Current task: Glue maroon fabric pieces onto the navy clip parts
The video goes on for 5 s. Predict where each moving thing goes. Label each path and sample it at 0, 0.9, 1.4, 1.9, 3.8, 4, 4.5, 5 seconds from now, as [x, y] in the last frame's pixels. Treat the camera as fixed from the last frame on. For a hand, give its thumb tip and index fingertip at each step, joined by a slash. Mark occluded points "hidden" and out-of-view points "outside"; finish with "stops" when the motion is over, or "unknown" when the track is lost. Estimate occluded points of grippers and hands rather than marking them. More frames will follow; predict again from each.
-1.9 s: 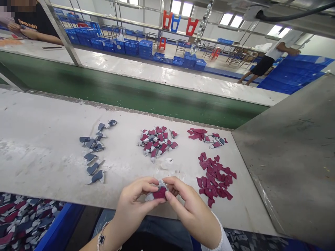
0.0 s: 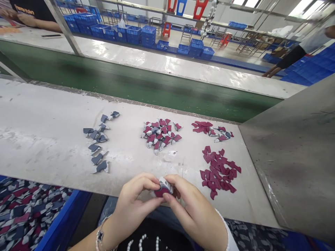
clear plastic glue bottle: [170, 155] [170, 155] [170, 155] [170, 155] [198, 172] [197, 181] [203, 183] [202, 184]
navy clip with maroon fabric: [164, 188] hidden hidden [152, 181] [133, 132] stops
navy and grey clip part: [104, 119] [104, 119] [104, 119] [104, 119] [138, 182] [156, 178] [165, 170] [168, 167]

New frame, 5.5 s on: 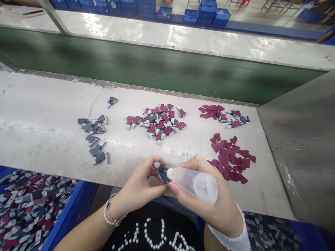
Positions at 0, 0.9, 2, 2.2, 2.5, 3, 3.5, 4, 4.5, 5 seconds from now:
clear plastic glue bottle: [195, 184] [191, 185] [193, 190] [195, 195] [201, 189] [199, 187] [223, 191] [170, 148] [168, 151] [168, 151]
navy and grey clip part: [163, 173] [162, 175] [164, 176] [162, 174] [163, 173] [163, 173] [160, 174] [150, 166] [152, 175] [156, 175]
left hand: [169, 184]/[167, 168] [164, 187]/[165, 170] [167, 189]/[167, 173] [165, 185]/[165, 170] [164, 182]/[165, 167] [165, 182]/[164, 168] [166, 182]/[160, 168] [153, 170]/[145, 162] [157, 177]/[148, 171] [159, 179]/[153, 172]
right hand: [172, 184]/[181, 178] [169, 184]/[177, 181] [170, 193]/[179, 188] [172, 197]/[181, 194] [176, 186]/[185, 186] [175, 188]/[184, 182] [189, 189]/[198, 174] [171, 155]/[164, 141] [209, 142]/[211, 139] [215, 147]/[217, 146]

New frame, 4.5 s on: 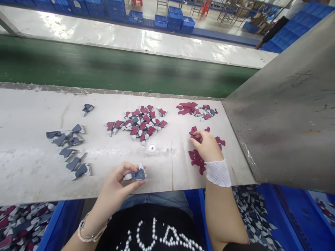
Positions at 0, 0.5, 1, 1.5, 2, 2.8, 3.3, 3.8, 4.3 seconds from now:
navy and grey clip part: [137, 174] [141, 173] [148, 171] [149, 171] [149, 173] [149, 180] [148, 172] [146, 180] [113, 139]
maroon fabric piece: hidden [196, 141] [159, 177] [151, 175] [149, 175] [150, 182] [147, 175] [129, 155] [114, 138]
left hand: [144, 177]/[135, 173] [147, 178]/[140, 173] [152, 176]/[145, 172] [151, 176]/[147, 173] [152, 180]/[147, 175] [153, 186]/[150, 180] [149, 179]/[145, 171] [154, 188]/[152, 186] [124, 143]/[122, 140]
right hand: [188, 136]/[189, 133] [194, 139]/[196, 138] [162, 175]/[158, 174] [151, 172]/[156, 172] [150, 171]/[158, 170] [152, 171]/[154, 180] [154, 174]/[148, 171] [153, 185]/[147, 189] outside/[72, 211]

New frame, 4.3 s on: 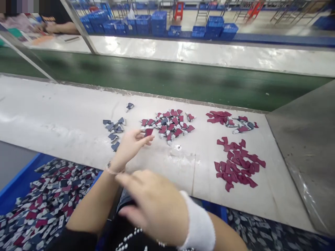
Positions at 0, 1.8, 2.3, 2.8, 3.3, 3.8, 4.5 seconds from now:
clear plastic glue bottle: [177, 149] [174, 148] [191, 158] [220, 175] [200, 168] [193, 167] [192, 169]
navy and grey clip part: [130, 107] [140, 124] [165, 153] [166, 162] [172, 168] stops
left hand: [156, 138]/[153, 135] [140, 123]/[140, 121] [160, 147]/[166, 142] [172, 171]/[169, 152] [176, 178]/[174, 162] [175, 178]/[174, 163] [173, 179]/[174, 163]
right hand: [120, 212]/[119, 176] [170, 149]/[172, 146] unknown

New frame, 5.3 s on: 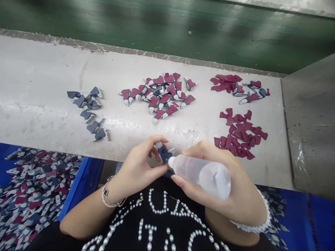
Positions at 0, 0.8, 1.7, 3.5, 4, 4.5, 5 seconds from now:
clear plastic glue bottle: [202, 175] [220, 175] [226, 153] [177, 130] stops
navy and grey clip part: [165, 153] [166, 154] [159, 152] [158, 157] [157, 152] [160, 151] [162, 152]
maroon fabric piece: hidden hidden hidden hidden [171, 163] [164, 156] [164, 155]
left hand: [164, 163]/[168, 143] [165, 163]/[169, 144] [169, 160]/[158, 147] [164, 165]/[158, 154] [160, 158]/[155, 150] [160, 157]/[157, 151] [166, 161]/[161, 152]
right hand: [175, 177]/[186, 172] [186, 172]/[198, 166] [197, 165]/[200, 137] [214, 132]/[215, 128] [170, 164]/[170, 159] [167, 156]/[172, 157] [167, 151]/[173, 154]

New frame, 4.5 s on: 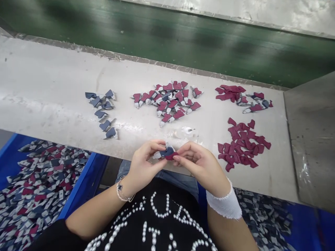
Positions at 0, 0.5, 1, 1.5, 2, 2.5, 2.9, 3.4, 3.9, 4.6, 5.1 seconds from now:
clear plastic glue bottle: [184, 132] [184, 132] [184, 132] [184, 132] [184, 132] [184, 132] [180, 133] [205, 135] [245, 158] [207, 147] [211, 149]
navy and grey clip part: [166, 151] [169, 152] [169, 155] [169, 155] [165, 166] [168, 160] [154, 91] hidden hidden hidden hidden
navy and grey clip part: [110, 94] [110, 94] [110, 94] [110, 94] [110, 94] [110, 94] [110, 94] [121, 97] [136, 100] [162, 135] [161, 132]
left hand: [166, 158]/[164, 151] [172, 161]/[168, 153] [170, 163]/[167, 155] [167, 163]/[166, 153] [171, 175]/[165, 170] [169, 164]/[160, 165] [152, 93]/[153, 88] unknown
right hand: [174, 156]/[178, 157] [174, 151]/[179, 155] [172, 155]/[170, 153] [172, 159]/[171, 157] [174, 170]/[167, 172] [166, 165]/[168, 162] [179, 139]/[179, 127] [202, 143]/[199, 126] [248, 172]/[217, 143] [207, 154]/[191, 143] [204, 162]/[195, 145]

